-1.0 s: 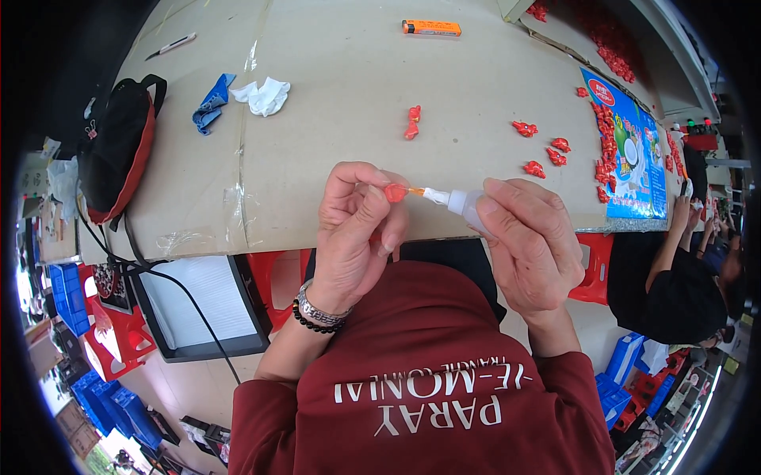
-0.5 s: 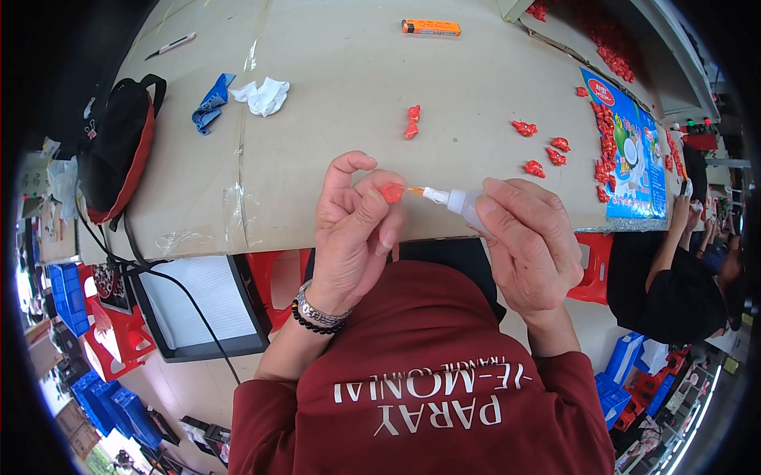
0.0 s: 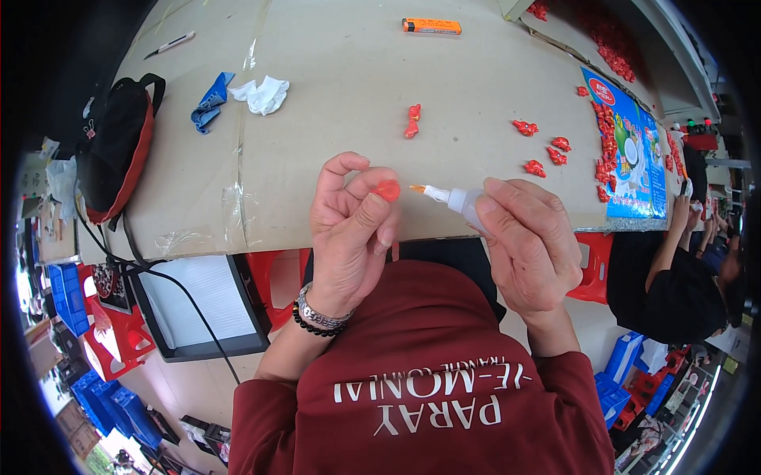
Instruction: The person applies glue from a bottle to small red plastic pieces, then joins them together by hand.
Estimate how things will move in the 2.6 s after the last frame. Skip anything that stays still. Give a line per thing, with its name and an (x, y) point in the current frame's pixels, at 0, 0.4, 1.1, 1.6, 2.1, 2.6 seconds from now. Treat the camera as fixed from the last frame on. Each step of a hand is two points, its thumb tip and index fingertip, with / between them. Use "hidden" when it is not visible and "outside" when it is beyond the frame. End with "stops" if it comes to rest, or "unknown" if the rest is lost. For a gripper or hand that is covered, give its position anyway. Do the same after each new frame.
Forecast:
white glue bottle with orange needle tip: (466, 203) (465, 206) (489, 178) (492, 175) (516, 157) (431, 132)
left hand: (380, 193)/(364, 161) (379, 195)/(360, 160) (390, 199)/(356, 166) (378, 191)/(365, 160) (357, 182)/(374, 167) (343, 177)/(373, 174)
right hand: (487, 216)/(488, 200) (486, 219)/(487, 204) (482, 192)/(485, 153) (492, 185)/(487, 148) (491, 167)/(499, 131) (423, 133)/(414, 123)

